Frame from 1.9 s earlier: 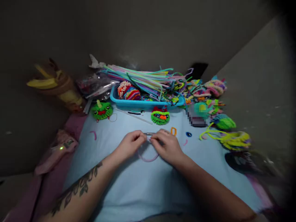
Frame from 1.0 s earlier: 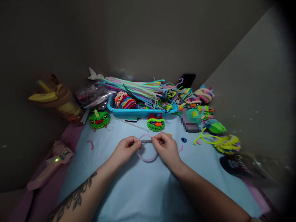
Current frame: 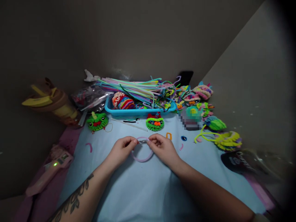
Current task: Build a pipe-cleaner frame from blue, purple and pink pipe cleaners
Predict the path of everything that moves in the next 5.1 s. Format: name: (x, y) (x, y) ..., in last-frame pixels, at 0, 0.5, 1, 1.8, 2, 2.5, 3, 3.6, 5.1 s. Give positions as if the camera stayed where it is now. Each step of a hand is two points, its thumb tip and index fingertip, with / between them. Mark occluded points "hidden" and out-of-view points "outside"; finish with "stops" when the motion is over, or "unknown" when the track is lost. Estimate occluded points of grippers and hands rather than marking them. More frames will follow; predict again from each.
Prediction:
purple pipe-cleaner ring: (142, 149) (142, 142) (142, 144) (142, 155) (139, 154) (143, 143) (143, 151) (141, 153) (140, 148)
left hand: (139, 141)/(138, 145) (138, 140)/(135, 137) (136, 137)/(134, 140) (139, 144)/(141, 147) (140, 144)/(141, 144) (135, 137)/(135, 142) (139, 141)/(138, 145) (141, 143)/(140, 147) (134, 137)/(133, 142)
right hand: (148, 142)/(148, 142) (150, 139)/(152, 138) (149, 140)/(149, 138) (146, 146)/(142, 144) (144, 148)/(141, 146) (149, 140)/(150, 137) (147, 144)/(143, 139) (146, 146)/(142, 142) (157, 190)/(148, 196)

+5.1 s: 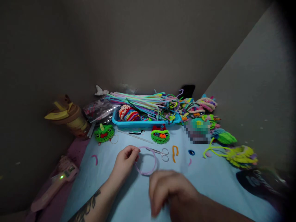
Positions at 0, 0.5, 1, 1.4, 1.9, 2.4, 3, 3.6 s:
purple pipe-cleaner ring: (146, 161) (145, 161) (145, 161) (147, 167) (150, 162) (149, 167) (150, 151) (153, 175)
left hand: (140, 149)/(139, 155) (139, 148)/(139, 154) (139, 149)/(138, 154) (143, 154)/(143, 161) (145, 156)/(146, 155) (146, 157)/(145, 161) (142, 149)/(141, 152) (147, 163)/(145, 168)

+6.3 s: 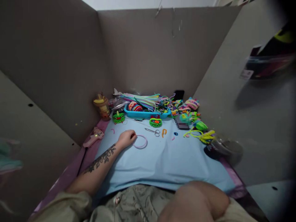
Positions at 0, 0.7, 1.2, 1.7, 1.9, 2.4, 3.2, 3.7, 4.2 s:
light blue pipe cleaner: hidden hidden hidden hidden hidden hidden (143, 106) (151, 102) (172, 81)
bundle of pastel pipe cleaners: (143, 101) (143, 101) (143, 101) (143, 101) (143, 101) (143, 101) (140, 108) (141, 104) (141, 101)
left hand: (136, 136)/(135, 137) (136, 136)/(136, 137) (138, 132)/(137, 133) (133, 129)/(135, 129) (135, 130)/(136, 131) (135, 131)/(136, 133) (134, 120)/(133, 119) unknown

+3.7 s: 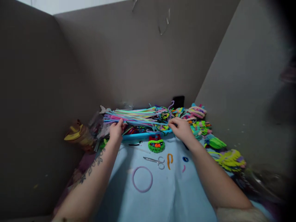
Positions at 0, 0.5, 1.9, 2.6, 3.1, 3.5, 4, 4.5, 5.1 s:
light blue pipe cleaner: (147, 123) (170, 95) (103, 164) (107, 161) (109, 166) (98, 168) (136, 188) (145, 186) (144, 187)
mint green pipe cleaner: hidden hidden (129, 128) (128, 133) (128, 110) (138, 94) (142, 190) (146, 187) (145, 188)
right hand: (171, 123)/(170, 126) (194, 115)/(192, 117) (127, 131)/(124, 128) (125, 135)/(121, 137) (128, 111)/(127, 111) (139, 84)/(140, 83) (139, 155)/(142, 149) (157, 152)/(161, 140) (161, 150)/(161, 146)

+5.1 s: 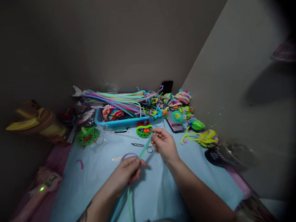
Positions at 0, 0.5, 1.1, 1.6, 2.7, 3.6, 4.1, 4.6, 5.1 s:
light blue pipe cleaner: (133, 175) (134, 173) (124, 185) (121, 184) (118, 191) (117, 196) (134, 150) (126, 146) (131, 141)
mint green pipe cleaner: (134, 176) (135, 174) (125, 186) (122, 185) (119, 192) (118, 197) (134, 149) (125, 145) (130, 143)
left hand: (142, 158)/(147, 167) (143, 160)/(147, 169) (140, 155)/(141, 165) (137, 153)/(140, 162) (137, 155)/(139, 166) (138, 160)/(142, 167) (102, 169)/(102, 179) (79, 153)/(78, 156) (89, 147)/(83, 147)
right hand: (151, 135)/(151, 131) (152, 136)/(151, 131) (140, 149)/(140, 144) (142, 152)/(137, 141) (140, 152)/(133, 146) (142, 150)/(141, 151) (173, 128)/(171, 127) (170, 136)/(166, 133) (165, 133)/(165, 132)

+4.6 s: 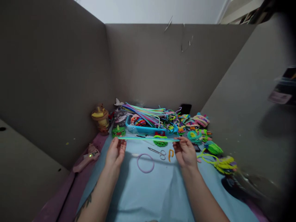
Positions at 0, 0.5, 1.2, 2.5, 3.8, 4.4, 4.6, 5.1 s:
light blue pipe cleaner: (148, 140) (151, 139) (149, 140) (148, 140) (152, 173) (163, 147) stops
mint green pipe cleaner: (148, 139) (150, 140) (149, 138) (148, 140) (153, 174) (163, 149) stops
left hand: (119, 137)/(119, 138) (126, 134)/(122, 133) (122, 136)/(122, 134) (127, 133)/(128, 132) (159, 154)/(158, 164) (157, 158)/(159, 152) (158, 158)/(160, 154) (154, 154)/(156, 151)
right hand: (181, 139)/(179, 139) (178, 141)/(179, 141) (176, 139)/(175, 140) (177, 141)/(176, 142) (157, 151)/(157, 153) (178, 138)/(177, 142) stops

